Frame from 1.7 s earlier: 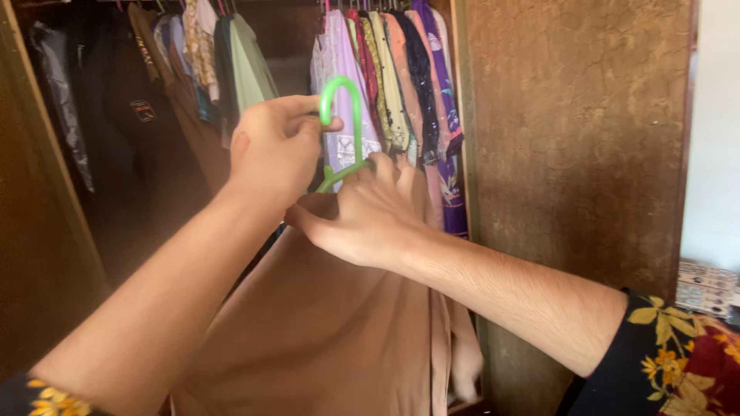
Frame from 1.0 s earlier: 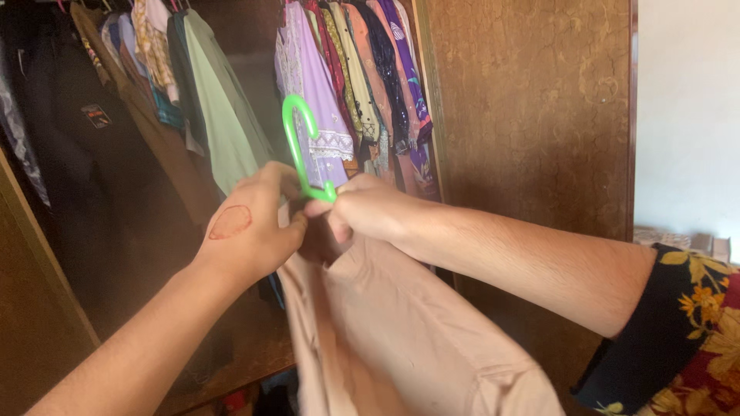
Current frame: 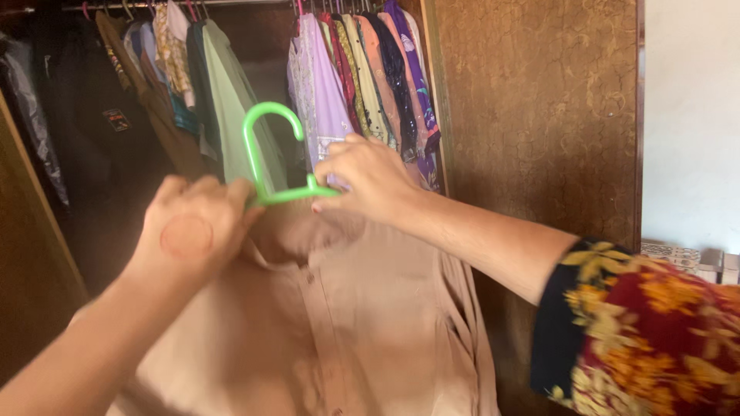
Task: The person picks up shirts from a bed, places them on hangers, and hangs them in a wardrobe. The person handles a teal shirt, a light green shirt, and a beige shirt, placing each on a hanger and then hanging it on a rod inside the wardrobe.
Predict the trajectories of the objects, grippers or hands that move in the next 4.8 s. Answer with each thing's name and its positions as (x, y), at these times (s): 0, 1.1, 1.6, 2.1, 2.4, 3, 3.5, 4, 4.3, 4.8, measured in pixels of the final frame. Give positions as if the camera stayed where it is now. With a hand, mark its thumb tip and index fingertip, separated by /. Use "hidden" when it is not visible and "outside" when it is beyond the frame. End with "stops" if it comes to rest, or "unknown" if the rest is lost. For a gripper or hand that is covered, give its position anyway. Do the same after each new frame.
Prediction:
beige shirt: (324, 324) (312, 308) (345, 310) (396, 319) (402, 319) (370, 336) (336, 290) (334, 294) (340, 297) (342, 299)
green plastic hanger: (277, 188) (287, 172) (321, 164) (352, 173) (373, 165) (333, 191) (282, 147) (279, 150) (282, 155) (309, 167)
left hand: (256, 213)/(238, 209) (289, 197)/(260, 186) (345, 198)/(317, 218) (348, 206)/(363, 212) (379, 200)/(370, 210) (376, 236)/(329, 250) (251, 180)/(253, 171) (244, 182)/(249, 170) (251, 187)/(254, 174) (283, 188)/(283, 182)
right hand: (319, 210)/(329, 191) (311, 186)/(317, 173) (322, 191)/(309, 183) (323, 188)/(309, 184) (334, 189)/(315, 192) (328, 214)/(331, 194) (342, 153)/(347, 140) (333, 161)/(342, 148) (337, 164)/(343, 155) (355, 172)/(354, 167)

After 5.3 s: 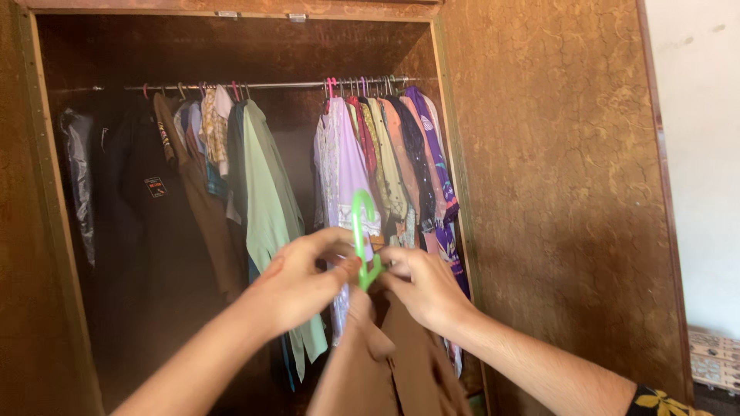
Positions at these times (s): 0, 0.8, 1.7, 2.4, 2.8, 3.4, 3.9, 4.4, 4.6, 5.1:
beige shirt: (387, 364) hidden (310, 216) (332, 178) (311, 159) (283, 165) (278, 166) (269, 167) (261, 166) (275, 183)
green plastic hanger: (365, 263) (358, 280) (310, 167) (296, 111) (265, 75) (230, 71) (229, 75) (232, 72) (234, 72) (231, 80)
left hand: (356, 260)/(365, 249) (333, 268)/(334, 254) (299, 181)/(297, 174) (287, 130)/(292, 120) (258, 94)/(262, 90) (236, 98)/(226, 92) (249, 116)/(226, 91) (234, 100)/(228, 94) (228, 108)/(220, 114) (246, 123)/(237, 99)
right hand: (384, 275)/(375, 265) (348, 302)/(341, 276) (299, 187)/(303, 172) (298, 129)/(300, 115) (267, 94)/(272, 81) (227, 92)/(229, 72) (232, 88)/(233, 71) (228, 88)/(236, 77) (230, 90)/(237, 80) (232, 105)/(240, 96)

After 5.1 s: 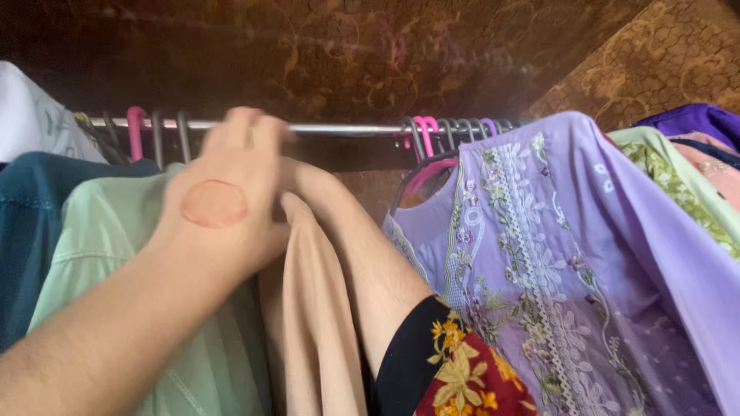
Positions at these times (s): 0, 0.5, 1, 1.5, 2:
beige shirt: (314, 318) (277, 309) (277, 313) (244, 321) (241, 323)
green plastic hanger: (254, 99) (245, 115) (256, 132) (241, 140) (242, 139)
left hand: (291, 196)/(277, 133) (245, 184)/(253, 195) (253, 186)/(249, 196) (238, 203)/(219, 204) (231, 202)/(220, 210)
right hand: (246, 152)/(263, 137) (254, 163)/(274, 147) (243, 164)/(248, 167) (245, 162)/(241, 165) (248, 158)/(251, 156)

